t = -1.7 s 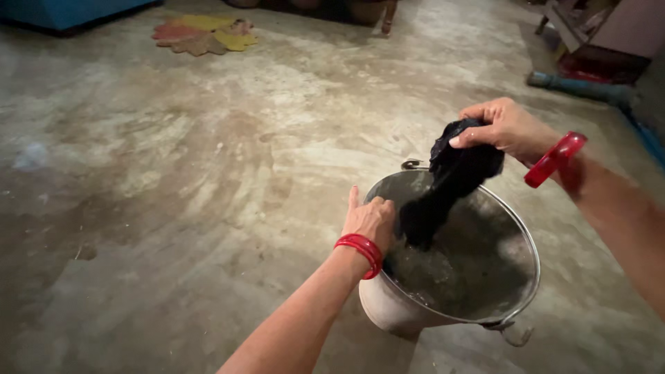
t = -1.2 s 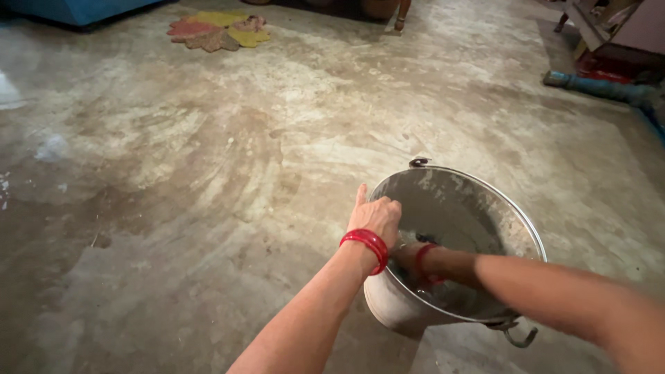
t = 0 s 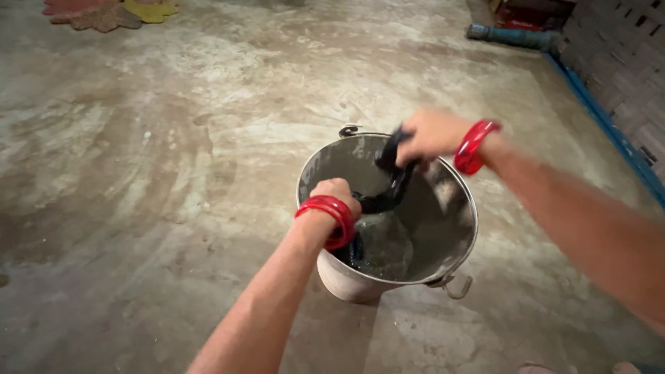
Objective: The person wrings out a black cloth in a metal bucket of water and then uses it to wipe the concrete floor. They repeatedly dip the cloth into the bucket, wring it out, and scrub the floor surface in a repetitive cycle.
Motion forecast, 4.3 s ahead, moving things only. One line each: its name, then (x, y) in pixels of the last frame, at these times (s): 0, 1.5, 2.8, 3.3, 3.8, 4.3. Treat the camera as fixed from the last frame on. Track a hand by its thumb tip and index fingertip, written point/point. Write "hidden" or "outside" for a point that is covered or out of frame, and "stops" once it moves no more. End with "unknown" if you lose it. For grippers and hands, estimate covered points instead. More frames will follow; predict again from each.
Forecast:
black cloth: (387, 195) (390, 150) (374, 202) (367, 216) (379, 193) (364, 217)
left hand: (352, 205)/(342, 198) (379, 221)/(362, 199) (354, 218)/(348, 211) (354, 219)/(344, 202) (360, 221)/(350, 205) (352, 217)/(343, 195)
right hand: (401, 159)/(402, 153) (413, 104)/(407, 89) (384, 179)/(378, 162) (363, 204)/(370, 201) (390, 143)/(389, 138) (361, 207)/(361, 202)

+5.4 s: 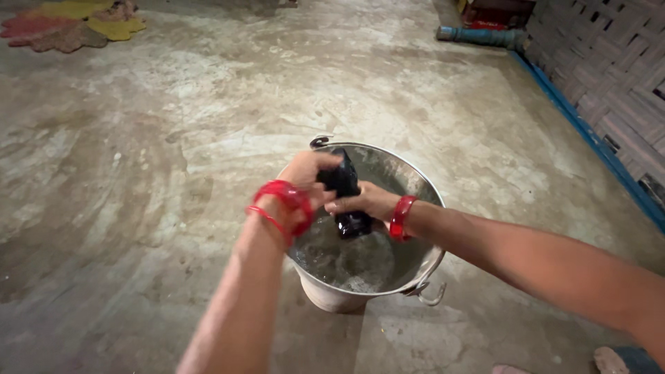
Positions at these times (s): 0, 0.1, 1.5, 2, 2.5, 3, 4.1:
black cloth: (346, 192) (348, 178) (352, 186) (334, 190) (353, 162) (328, 184) (293, 144)
left hand: (337, 159)/(336, 162) (321, 173)/(322, 149) (342, 165)/(349, 150) (318, 202)/(315, 199) (320, 159)/(342, 131) (311, 192)/(306, 185) (280, 159)/(268, 149)
right hand: (330, 204)/(325, 191) (340, 191)/(332, 192) (358, 208)/(353, 209) (332, 197)/(336, 178) (355, 188)/(347, 183) (331, 198)/(331, 181) (296, 160)/(300, 146)

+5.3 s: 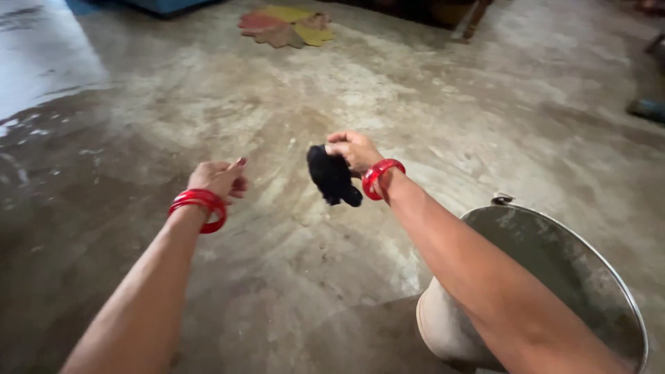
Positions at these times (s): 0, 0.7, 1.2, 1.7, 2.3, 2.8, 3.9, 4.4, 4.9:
black cloth: (331, 175) (262, 160) (251, 151) (275, 168) (252, 167) (281, 157) (275, 167) (264, 156) (312, 216)
left hand: (245, 159)/(244, 182) (196, 138)/(189, 149) (244, 132)/(218, 101) (262, 126)/(248, 124) (254, 134)/(233, 105) (266, 123)/(254, 129) (252, 147)/(245, 136) (241, 131)/(239, 118) (251, 208)/(248, 198)
right hand: (330, 149)/(329, 141) (326, 128)/(324, 122) (280, 168)/(273, 160) (277, 142)/(271, 143) (263, 135)/(263, 141) (280, 112)/(282, 118) (289, 129)/(284, 116) (291, 113)/(283, 107) (342, 206)/(329, 199)

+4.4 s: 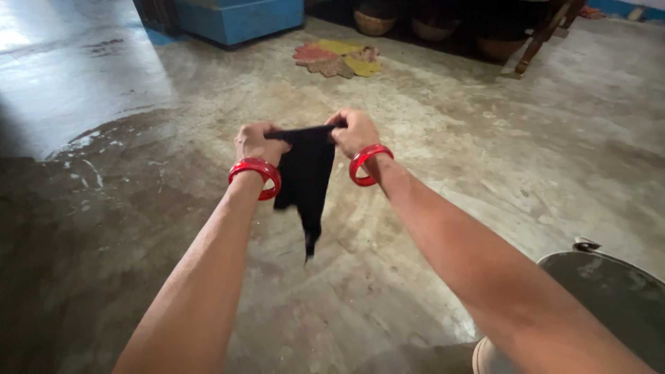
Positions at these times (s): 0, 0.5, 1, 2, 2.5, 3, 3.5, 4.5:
black cloth: (306, 175) (345, 238) (364, 229) (336, 211) (482, 279) (573, 293) (372, 186) (294, 267)
left hand: (286, 150)/(285, 137) (286, 225)/(283, 215) (303, 235)/(293, 217) (306, 233)/(297, 214) (317, 224)/(298, 221) (322, 220)/(309, 206) (319, 218)/(305, 203) (238, 269)/(231, 249)
right hand: (336, 134)/(328, 128) (376, 230)/(363, 221) (357, 224)/(364, 206) (322, 211)/(326, 191) (491, 265)/(515, 261) (558, 260)/(582, 269) (359, 181)/(362, 169) (283, 272)/(273, 254)

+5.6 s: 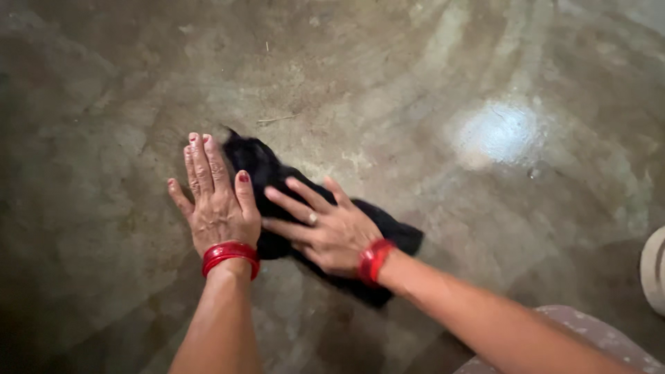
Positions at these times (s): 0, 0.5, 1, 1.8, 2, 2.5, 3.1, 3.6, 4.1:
black cloth: (312, 218) (349, 51) (423, 159) (489, 51) (501, 91) (275, 130) (534, 88) (280, 153) hidden
left hand: (241, 172)/(204, 137) (242, 178)/(211, 142) (234, 174)/(195, 141) (227, 177)/(183, 146) (223, 171)/(175, 142) (233, 173)/(191, 140) (232, 174)/(191, 141) (235, 179)/(192, 147) (223, 180)/(181, 149)
right hand: (298, 246)/(266, 221) (337, 18)/outside (411, 149)/(412, 115) (484, 19)/outside (491, 70)/(506, 37) (240, 115)/(201, 82) (529, 66)/(531, 34) (253, 151)/(213, 122) unknown

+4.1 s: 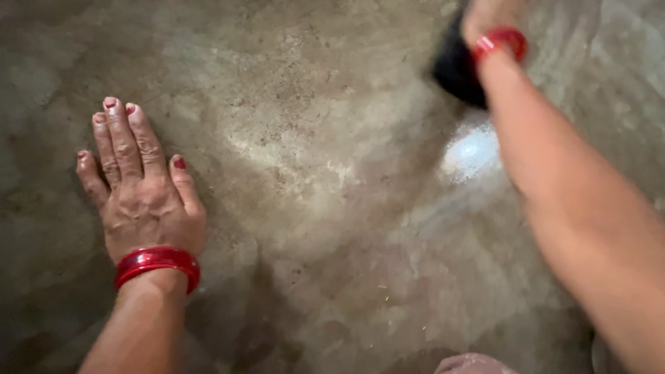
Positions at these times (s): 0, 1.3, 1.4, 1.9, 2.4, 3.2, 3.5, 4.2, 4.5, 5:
black cloth: hidden (487, 25) (538, 57) (314, 182) outside (344, 214) (271, 42) (585, 158) (367, 233) (257, 247)
left hand: (178, 162)/(129, 108) (188, 160)/(144, 106) (184, 161)/(136, 106) (220, 173)/(172, 122) (216, 167)/(178, 114) (236, 171)/(195, 118) (242, 179)/(207, 128) (209, 162)/(165, 101) (213, 186)/(164, 129) (95, 257)/(46, 215)

